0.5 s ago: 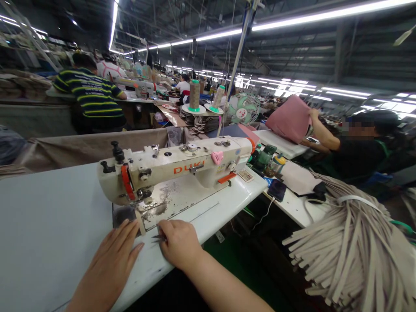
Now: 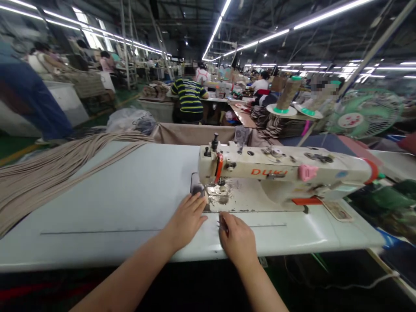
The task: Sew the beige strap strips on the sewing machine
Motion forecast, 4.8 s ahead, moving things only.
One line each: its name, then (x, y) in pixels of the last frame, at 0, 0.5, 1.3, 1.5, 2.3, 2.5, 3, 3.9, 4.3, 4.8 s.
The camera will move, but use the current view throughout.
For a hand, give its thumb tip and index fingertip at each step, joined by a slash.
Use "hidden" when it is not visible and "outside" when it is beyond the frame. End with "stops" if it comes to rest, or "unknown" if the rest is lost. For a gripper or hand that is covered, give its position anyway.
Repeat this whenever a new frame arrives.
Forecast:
beige strap strip: (207, 203) (206, 201) (200, 172) (199, 171) (184, 167) (183, 168) (186, 174) (205, 225) stops
metal thread snips: (224, 225) (224, 227) (225, 226) (225, 225) (225, 226) (225, 227) (224, 227) (315, 277) outside outside
left hand: (207, 215)/(208, 200) (204, 207)/(208, 195) (206, 181)/(213, 177) (207, 181)/(214, 177) (200, 191)/(201, 192) (200, 193)/(201, 195) (208, 205)/(208, 203) (209, 222)/(209, 214) (208, 224)/(209, 219) (206, 221)/(207, 217)
right hand: (228, 225)/(221, 214) (228, 226)/(221, 215) (229, 225)/(223, 215) (229, 225)/(223, 214) (228, 227)/(222, 216) (228, 226)/(222, 216) (228, 226)/(222, 216) (332, 278)/(311, 272) outside outside

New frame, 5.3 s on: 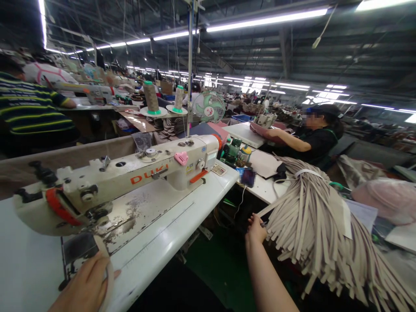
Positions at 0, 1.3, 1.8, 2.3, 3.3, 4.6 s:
beige strap strip: (110, 273) hidden (113, 277) (118, 282) (103, 244) (96, 236)
beige strap strip: (272, 206) (254, 217) (244, 221) (238, 219) (205, 216) (154, 252)
metal thread snips: (262, 224) (256, 221) (250, 222) (240, 223) (206, 222) (163, 261)
right hand: (256, 212)/(253, 214) (244, 213)/(243, 219) (237, 215)/(235, 220) (230, 217)/(229, 220) (200, 217)/(198, 215) (156, 270)/(151, 265)

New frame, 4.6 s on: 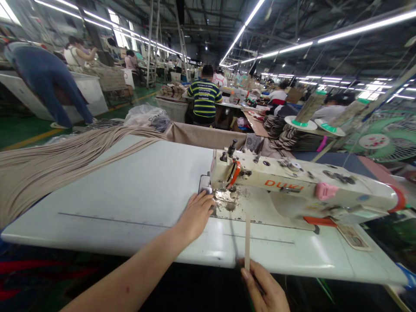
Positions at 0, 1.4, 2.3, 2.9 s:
beige strap strip: (214, 199) (204, 164) (195, 165) (166, 182)
beige strap strip: (247, 256) (214, 213) (215, 213) (214, 208)
metal thread snips: (250, 273) (218, 227) (223, 222) (194, 216)
left hand: (209, 210)/(215, 207) (212, 180)/(217, 176) (202, 170)/(199, 174) (177, 194)/(174, 196)
right hand: (243, 272)/(238, 261) (215, 226)/(214, 213) (218, 221)/(217, 216) (193, 207)/(186, 215)

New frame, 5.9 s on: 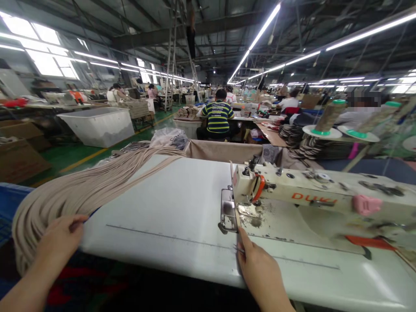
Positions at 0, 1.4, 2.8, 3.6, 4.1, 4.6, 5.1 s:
beige strap strip: (239, 225) (246, 272) (239, 224) (237, 218) (237, 218) (229, 184) (226, 177)
metal thread snips: (240, 250) (265, 250) stops
left hand: (81, 222)/(86, 218) (245, 249)/(240, 221) (243, 246)/(244, 221) (237, 230)/(239, 214) (238, 229)/(238, 213) (232, 202)/(239, 200) (235, 203)/(238, 201)
right hand: (245, 247)/(240, 228) (264, 245)/(260, 233) (267, 253)/(259, 234) stops

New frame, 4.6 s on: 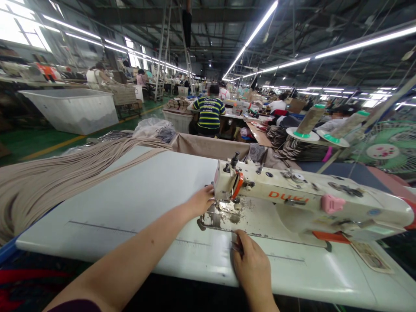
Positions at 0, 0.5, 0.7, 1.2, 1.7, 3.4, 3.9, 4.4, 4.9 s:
beige strap strip: (212, 180) (210, 173) (200, 175) (195, 182) (198, 188) (211, 248) (209, 247) (207, 245) (205, 244)
metal thread snips: (237, 246) (237, 246) (237, 247) (237, 246) (237, 245) hidden outside outside outside
left hand: (214, 198)/(220, 196) (216, 199)/(220, 197) (212, 204)/(213, 204) (209, 210)/(211, 211) (215, 222)/(217, 221) (217, 244)/(217, 234) unknown
right hand: (242, 248)/(236, 232) (243, 246)/(237, 232) (242, 247)/(237, 232) (241, 247)/(236, 233) (242, 248)/(237, 233) outside outside outside outside

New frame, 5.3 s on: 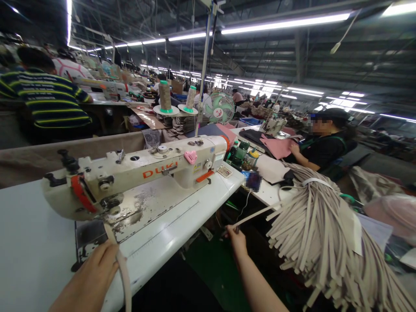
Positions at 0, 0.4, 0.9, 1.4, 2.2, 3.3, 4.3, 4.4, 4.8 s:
beige strap strip: (124, 271) (121, 271) (124, 274) (123, 279) (108, 230) (105, 227) (96, 209) (95, 207) (92, 201)
beige strap strip: (240, 223) (244, 221) (240, 214) (220, 211) (180, 227) (168, 234) (111, 240) stops
metal thread snips: (237, 230) (247, 225) (245, 219) (224, 217) (186, 237) (178, 243) (125, 248) stops
left hand: (111, 258)/(119, 249) (105, 258)/(115, 244) (97, 262)/(112, 243) (100, 262)/(115, 244) (114, 248)/(118, 241) (96, 243)/(111, 233) unknown
right hand: (228, 223)/(230, 227) (239, 216)/(237, 220) (238, 210)/(233, 214) (216, 211)/(215, 211) (175, 243)/(177, 233) (164, 248)/(166, 239) (115, 252)/(113, 239) stops

